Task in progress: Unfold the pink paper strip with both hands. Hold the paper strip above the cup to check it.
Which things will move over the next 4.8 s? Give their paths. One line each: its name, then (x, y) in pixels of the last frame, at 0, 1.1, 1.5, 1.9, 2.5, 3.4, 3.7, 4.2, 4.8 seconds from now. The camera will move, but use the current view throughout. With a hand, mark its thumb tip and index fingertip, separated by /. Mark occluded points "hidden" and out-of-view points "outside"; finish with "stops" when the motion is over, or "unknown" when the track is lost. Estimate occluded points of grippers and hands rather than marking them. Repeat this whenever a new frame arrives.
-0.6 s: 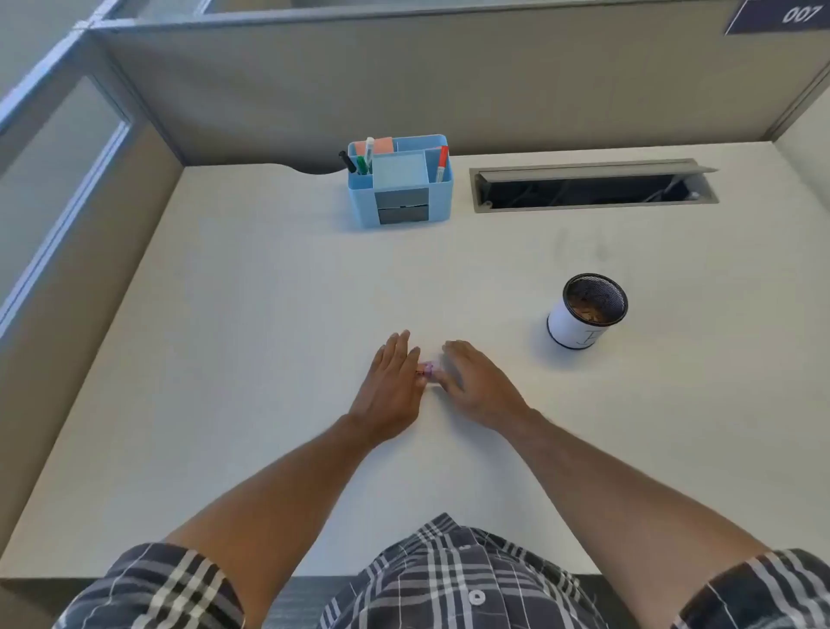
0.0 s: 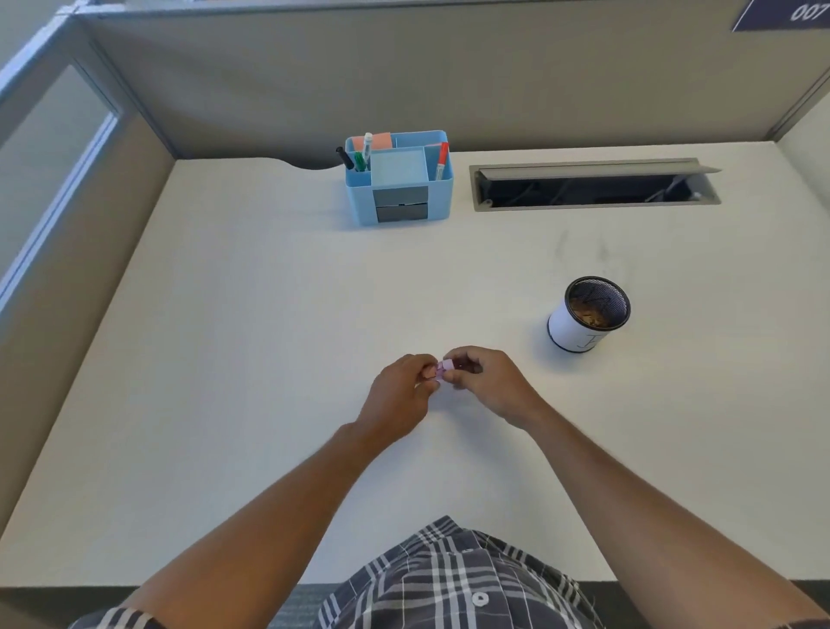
small translucent pink tube: (438, 371) (446, 358) (457, 348) (506, 315) (594, 287) (573, 283) (577, 283) stops
small pale pink cap: (447, 366) (454, 355) (468, 343) (566, 303) (655, 292) (614, 276) (602, 277) stops
left hand: (433, 380)/(437, 374) (451, 353)/(455, 367) (455, 352)/(464, 354) (501, 327)/(506, 297) (585, 292)/(600, 262) (548, 297)/(552, 281) (550, 294)/(558, 275) (550, 293)/(553, 274) (555, 292)/(565, 279)
right hand: (447, 377)/(443, 366) (448, 359)/(443, 358) (464, 350)/(458, 343) (564, 312)/(561, 302) (646, 295)/(648, 294) (610, 284)/(612, 270) (601, 283)/(600, 269) stops

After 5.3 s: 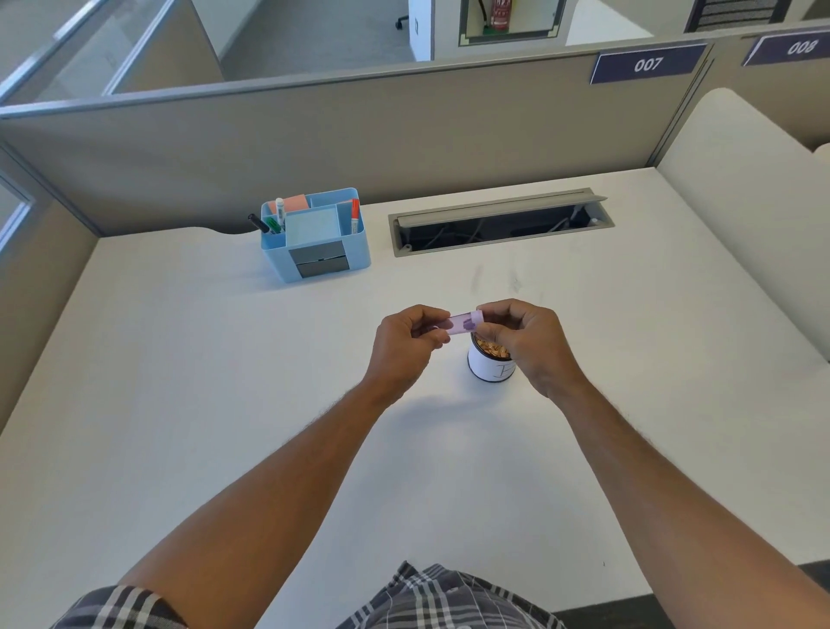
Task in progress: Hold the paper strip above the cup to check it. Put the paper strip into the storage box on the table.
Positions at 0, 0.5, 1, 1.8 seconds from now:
small translucent pink tube: (459, 323) (383, 341) (318, 318) (313, 228)
small pale pink cap: (477, 318) (400, 336) (333, 315) (327, 226)
left hand: (438, 337)/(445, 320) (368, 350)/(371, 336) (297, 329)/(303, 314) (293, 233)/(300, 232)
right hand: (477, 326)/(475, 313) (402, 345)/(400, 333) (336, 370)/(358, 334) (341, 383)/(358, 356)

